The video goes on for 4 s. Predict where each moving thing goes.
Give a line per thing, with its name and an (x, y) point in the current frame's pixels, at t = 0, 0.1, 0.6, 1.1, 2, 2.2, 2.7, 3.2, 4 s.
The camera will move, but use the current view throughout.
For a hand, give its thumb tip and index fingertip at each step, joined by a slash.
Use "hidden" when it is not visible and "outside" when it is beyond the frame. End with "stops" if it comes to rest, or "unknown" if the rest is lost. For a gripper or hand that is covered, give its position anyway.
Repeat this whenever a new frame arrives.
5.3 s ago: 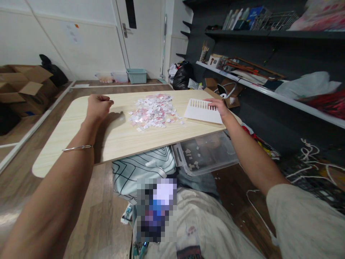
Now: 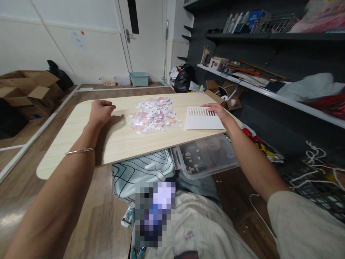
white slotted plastic scraper: (204, 119) (203, 119) (204, 118) (204, 121) (202, 120) (201, 121) (203, 128) (203, 119) (206, 123)
right hand: (207, 111)/(202, 108) (206, 112)/(201, 109) (207, 111)/(203, 108) (206, 113)/(201, 110) (205, 112)/(202, 111) (204, 113)/(200, 112) (202, 118)/(200, 116) (207, 112)/(204, 109) (209, 114)/(205, 112)

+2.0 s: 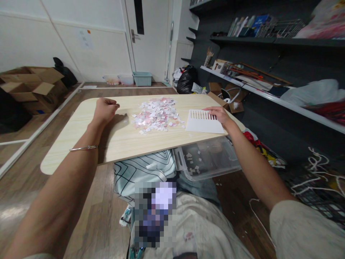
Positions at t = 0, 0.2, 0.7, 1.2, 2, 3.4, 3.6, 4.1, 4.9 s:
white slotted plastic scraper: (204, 122) (204, 123) (206, 129) (206, 121) (208, 125) (208, 125) (208, 125) (208, 125) (205, 119)

